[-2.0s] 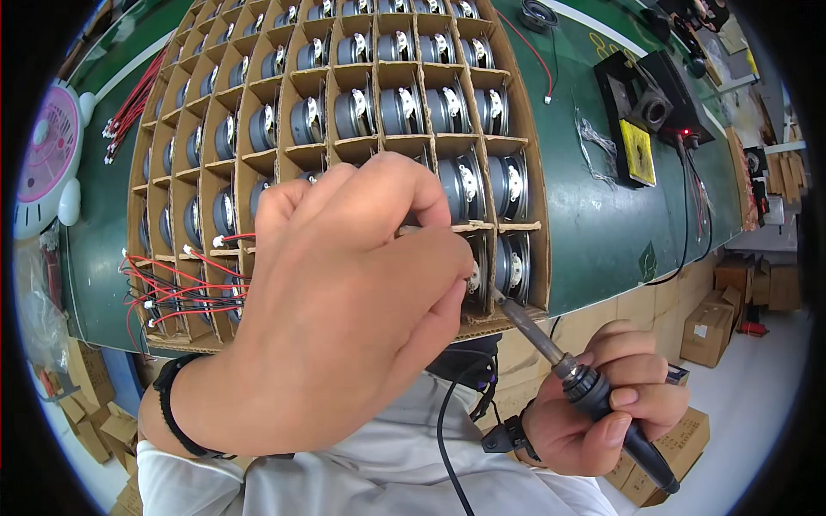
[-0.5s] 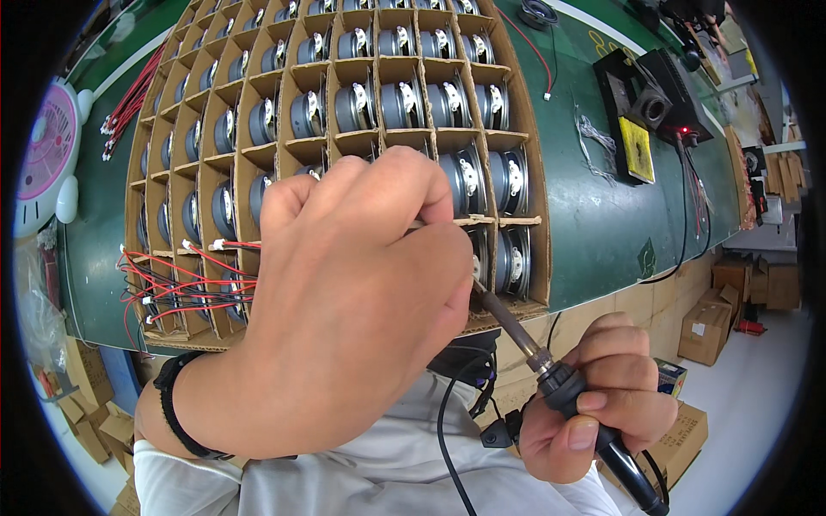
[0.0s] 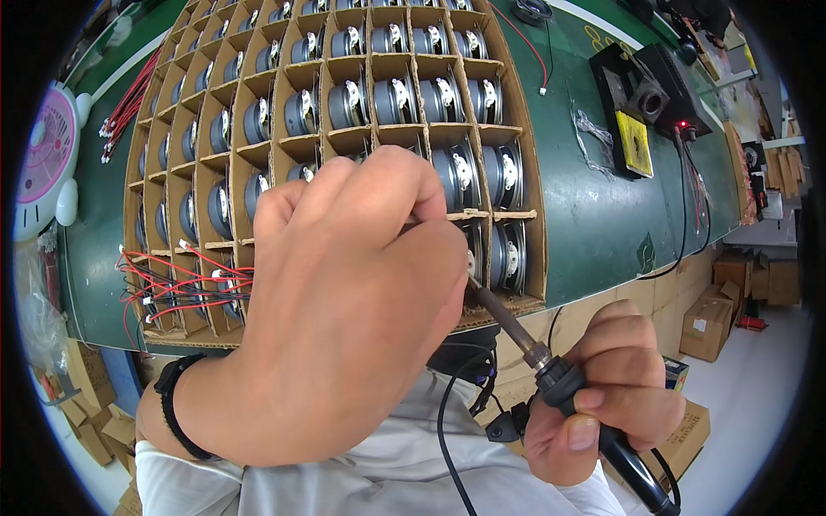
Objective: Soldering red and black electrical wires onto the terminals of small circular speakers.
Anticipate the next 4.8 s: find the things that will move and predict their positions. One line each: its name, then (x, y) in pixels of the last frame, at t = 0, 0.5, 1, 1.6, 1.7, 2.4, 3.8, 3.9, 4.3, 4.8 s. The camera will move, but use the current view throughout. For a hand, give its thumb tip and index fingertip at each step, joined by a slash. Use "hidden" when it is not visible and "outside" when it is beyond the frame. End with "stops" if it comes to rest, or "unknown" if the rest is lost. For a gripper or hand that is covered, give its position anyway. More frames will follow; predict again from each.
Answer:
soldering iron with black handle: (560, 382) (617, 371) (624, 281) (623, 243) (628, 237) (643, 197) (636, 191) (634, 193) (637, 199) (651, 296)
red and black wire lead with white plug: (246, 271) (246, 270) (244, 272) (242, 272) (242, 272) (384, 264) stops
red and black wire lead with white plug: hidden hidden hidden hidden hidden hidden (138, 166) (132, 151) (98, 171) (335, 291)
left hand: (419, 287)/(427, 277) (416, 286)/(428, 275) (416, 290)/(424, 280) (412, 291)/(430, 273) (413, 292)/(429, 272) (116, 134)/(116, 128) (137, 182)/(129, 180) (134, 177)/(129, 180) (92, 182)/(98, 192) (280, 293)/(283, 257)
right hand: (556, 437)/(590, 403) (652, 437)/(656, 378) (656, 363)/(652, 290) (667, 318)/(652, 247) (669, 315)/(656, 241) (670, 271)/(664, 208) (671, 251)/(655, 198) (670, 252)/(654, 200) (673, 258)/(656, 203) (678, 348)/(672, 291)

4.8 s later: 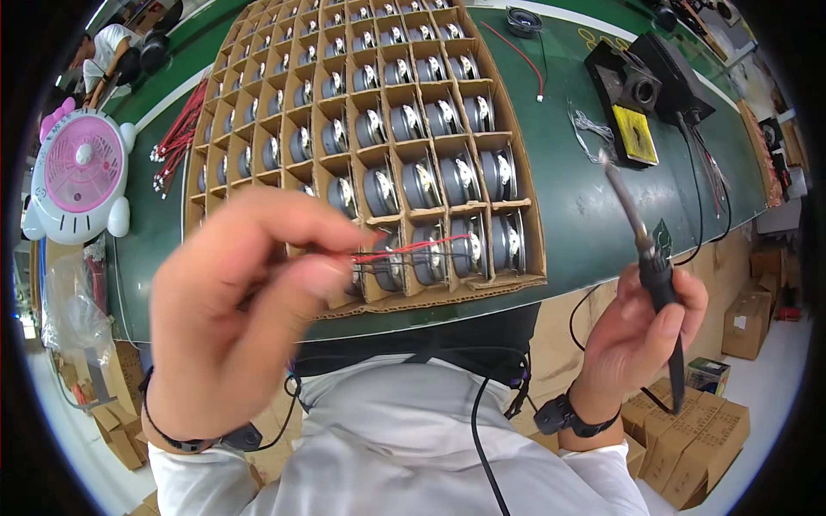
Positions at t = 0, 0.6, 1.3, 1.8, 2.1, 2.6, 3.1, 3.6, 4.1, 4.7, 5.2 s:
soldering iron with black handle: (654, 270) (637, 321) (611, 312) (600, 308) (597, 308) (591, 314) (586, 315) (614, 326) (622, 323) (613, 320) (619, 328)
red and black wire lead with white plug: (361, 258) (334, 260) (308, 262) (313, 261) stops
left hand: (321, 260)/(323, 233) (470, 239)/(478, 226) (474, 242)/(479, 228) (475, 240)/(480, 233) (473, 238)/(480, 230) (474, 238)/(479, 232) (475, 238)/(480, 233) (477, 237)/(479, 233) (475, 238)/(483, 227) (472, 237)/(488, 216) (470, 255)/(478, 242)
right hand: (686, 317)/(677, 263) (678, 357)/(667, 320) (642, 332)/(646, 316) (621, 329)/(634, 311) (594, 334)/(622, 313) (572, 343)/(611, 335) (583, 347)/(616, 328) (646, 362)/(649, 334) (653, 351)/(654, 326) (645, 341)/(650, 327) (652, 361)/(654, 338)

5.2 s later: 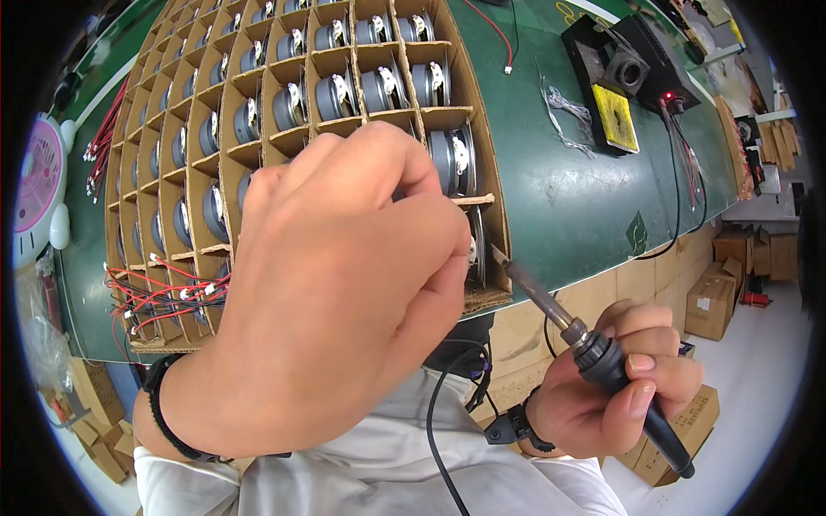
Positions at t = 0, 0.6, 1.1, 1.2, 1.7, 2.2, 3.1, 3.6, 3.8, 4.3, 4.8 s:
soldering iron with black handle: (599, 359) (569, 366) (559, 376) (557, 375) (589, 377) (650, 256) (661, 198) (656, 199) (656, 198) (656, 174) (651, 187)
red and black wire lead with white plug: (225, 283) (227, 280) (231, 278) (232, 278) (234, 278) (226, 282) (316, 274) (364, 269) stops
small bundle of silver solder wire: (567, 138) (567, 138) (567, 138) (567, 138) (567, 138) (567, 138) (567, 138) (541, 161) (501, 163) (560, 159) (569, 158)
left hand: (416, 266)/(426, 250) (414, 268)/(424, 255) (413, 268)/(421, 257) (413, 269)/(422, 257) (412, 270)/(423, 255) (413, 269)/(426, 256) (558, 184)/(560, 159) (523, 128)/(501, 113) (508, 109)/(492, 95) (560, 110)/(555, 109) (568, 119)/(567, 119)
right hand: (637, 407)/(637, 366) (565, 398)/(600, 374) (542, 406)/(586, 392) (542, 407)/(588, 393) (629, 427)/(625, 391) (677, 283)/(662, 249) (680, 208)/(674, 195) (669, 211)/(668, 199) (669, 209)/(669, 199) (675, 180)/(658, 186) (674, 184)/(658, 190)

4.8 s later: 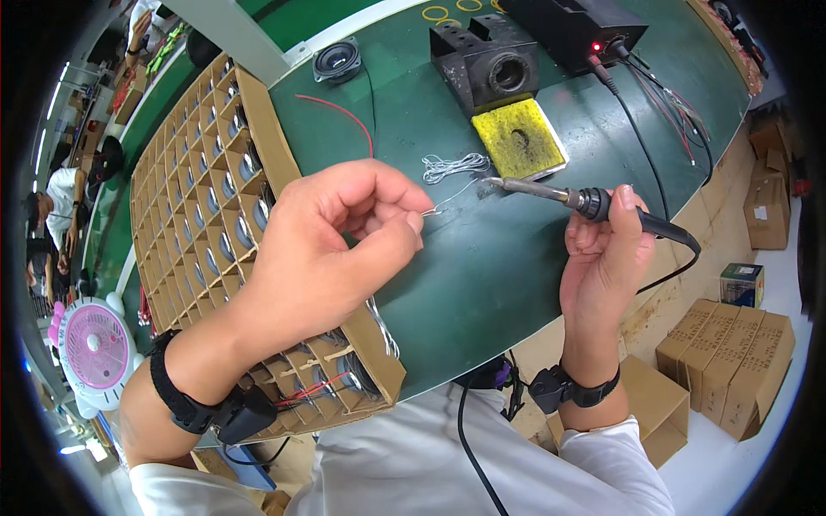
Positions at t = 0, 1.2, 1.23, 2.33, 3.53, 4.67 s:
soldering iron with black handle: (592, 204) (596, 217) (595, 217) (622, 204) (602, 189) (598, 200)
small bundle of silver solder wire: (377, 315) (391, 321) (391, 321) (447, 243) (447, 243) hidden
left hand: (416, 221)/(423, 214) (425, 230)/(433, 220) (425, 230)/(433, 220) (400, 182)/(384, 125) (204, 409)/(194, 392) (157, 346)/(147, 312)
right hand: (624, 187)/(604, 201) (628, 224)/(614, 201) (626, 225)/(613, 201) (647, 214)/(639, 195) (625, 229)/(625, 187) (616, 234)/(621, 195)

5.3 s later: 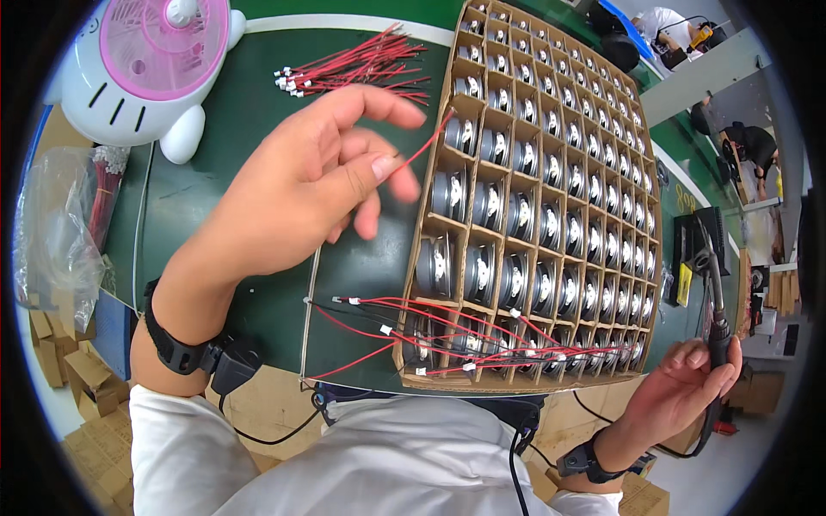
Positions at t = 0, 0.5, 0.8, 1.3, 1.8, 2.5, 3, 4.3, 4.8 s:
soldering iron with black handle: (719, 333) (656, 295) (610, 312) (577, 336) (605, 309) (641, 300) (642, 274) hidden hidden
red and black wire lead with white plug: (410, 157) (382, 198) (398, 247) (408, 246) (419, 253) (411, 154) (402, 138) hidden hidden
left hand: (393, 156)/(410, 133) (384, 192)/(413, 188) (414, 268)/(418, 260) (420, 264)/(424, 252) (434, 269)/(428, 257) (432, 168)/(423, 154) (427, 147)/(419, 141) (299, 121)/(319, 90) (344, 150)/(353, 138)
right hand: (728, 375)/(732, 336) (688, 325)/(679, 275) (655, 320)/(652, 295) (607, 356)/(626, 328) (594, 344)/(624, 306) (618, 302)/(649, 299) (620, 301)/(646, 268) unknown

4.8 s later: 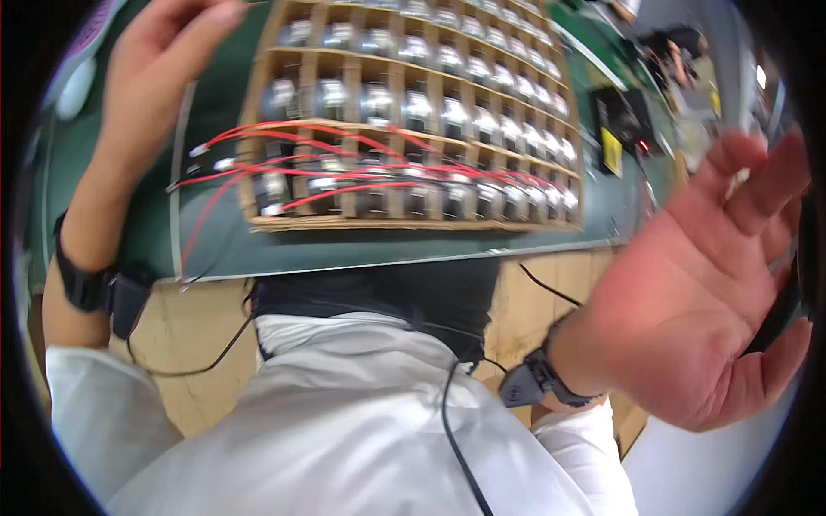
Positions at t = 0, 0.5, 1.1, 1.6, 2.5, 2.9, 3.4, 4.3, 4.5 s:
soldering iron with black handle: (785, 303) (563, 55) (514, 113) (503, 114) (463, 127) (450, 126) (436, 125) (423, 122) (427, 123)
red and black wire lead with white plug: hidden (245, 80) (264, 90) (277, 90) hidden hidden hidden hidden hidden
left hand: (222, 15)/(233, 10) (263, 86)/(264, 78) (271, 107)/(271, 93) (277, 101)/(277, 90) (279, 104)/(281, 90) (284, 107)/(280, 90) (290, 99)/(283, 85) stops

